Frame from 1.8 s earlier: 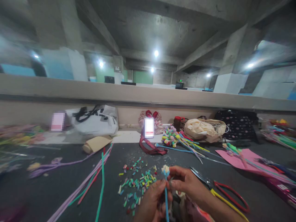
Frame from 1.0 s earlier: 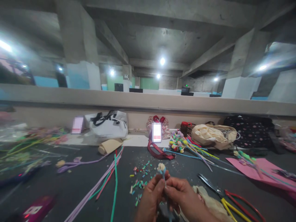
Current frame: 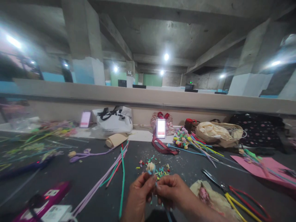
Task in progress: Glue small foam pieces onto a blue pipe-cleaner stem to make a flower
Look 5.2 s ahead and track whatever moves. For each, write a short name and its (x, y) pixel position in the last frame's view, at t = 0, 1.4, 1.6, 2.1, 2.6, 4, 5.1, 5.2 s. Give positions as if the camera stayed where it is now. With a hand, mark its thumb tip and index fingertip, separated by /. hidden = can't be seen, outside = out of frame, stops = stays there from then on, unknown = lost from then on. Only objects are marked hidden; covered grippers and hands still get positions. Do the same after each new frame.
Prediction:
blue pipe-cleaner flower with cream bud: (156, 184) (157, 179) (157, 179) (157, 180) (157, 180) (148, 167) (138, 190) (138, 190)
blue pipe-cleaner flower with cream bud: (187, 151) (187, 151) (182, 148) (185, 149) (159, 163) (158, 171) (184, 159) (184, 159)
left hand: (157, 177)/(155, 181) (157, 165)/(156, 169) (157, 166)/(156, 170) (157, 165)/(156, 169) (152, 163)/(150, 165) (153, 163)/(153, 166) (142, 161)/(142, 166) (141, 161)/(142, 167)
right hand: (155, 188)/(157, 197) (185, 155)/(185, 152) (185, 154)/(186, 151) (188, 151)/(188, 152) (166, 174)/(170, 179) (166, 188)/(170, 191) (179, 165)/(179, 169) (169, 166)/(170, 171)

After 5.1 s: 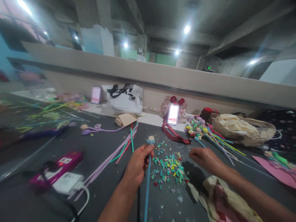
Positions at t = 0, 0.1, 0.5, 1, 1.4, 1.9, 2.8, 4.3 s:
blue pipe-cleaner flower with cream bud: (148, 176) (148, 175) (149, 171) (155, 173) (160, 179) (160, 180) (159, 185) (199, 207)
left hand: (154, 146)/(153, 152) (153, 146)/(153, 152) (153, 146)/(152, 154) (158, 149)/(157, 154) (161, 152)/(161, 158) (162, 151)/(162, 161) (163, 153)/(162, 164) (200, 181)/(198, 186)
right hand: (192, 156)/(192, 160) (181, 156)/(181, 160) (164, 150)/(162, 152) (165, 150)/(164, 154) (164, 156)/(164, 159) (163, 153)/(166, 159) (174, 158)/(177, 161) (201, 183)/(201, 190)

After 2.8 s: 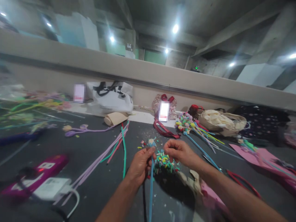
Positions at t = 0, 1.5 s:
blue pipe-cleaner flower with cream bud: (152, 178) (187, 191)
left hand: (155, 148)/(155, 158) (188, 169)/(186, 174)
right hand: (166, 152)/(168, 154) (189, 171)/(189, 176)

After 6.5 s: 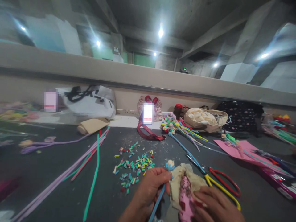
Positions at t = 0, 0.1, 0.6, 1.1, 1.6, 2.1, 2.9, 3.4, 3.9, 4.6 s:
blue pipe-cleaner flower with cream bud: (161, 193) (162, 193) (168, 195) (173, 185) (175, 187) (175, 187) (168, 196) (173, 192) (168, 196) (145, 195)
left hand: (172, 173)/(167, 184) (174, 174)/(168, 186) (176, 175)/(173, 186) (173, 186)/(174, 193) (173, 190)/(176, 197) (173, 190)/(176, 197) (180, 187)/(176, 191) (173, 174)/(178, 197) (173, 184)/(173, 194) (152, 179)/(148, 187)

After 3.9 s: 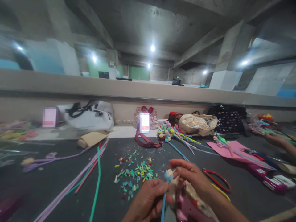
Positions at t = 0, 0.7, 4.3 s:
blue pipe-cleaner flower with cream bud: (165, 195) (145, 195) (153, 217)
left hand: (168, 184)/(170, 194) (150, 180)/(148, 188) (155, 220)/outside
right hand: (177, 170)/(172, 166) (177, 190)/(173, 193) (156, 196)/(149, 198)

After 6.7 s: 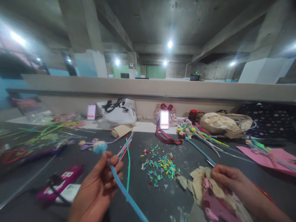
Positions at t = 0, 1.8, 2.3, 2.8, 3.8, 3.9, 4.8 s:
blue pipe-cleaner flower with cream bud: (119, 183) (166, 186) (165, 185) (163, 185) (171, 174) (171, 174) (174, 185)
right hand: (208, 175)/(214, 185) (167, 202)/(163, 209) (208, 158)/(208, 163) (216, 168)/(224, 181) (215, 176)/(221, 186) (216, 176)/(222, 187) (234, 185)/(237, 191)

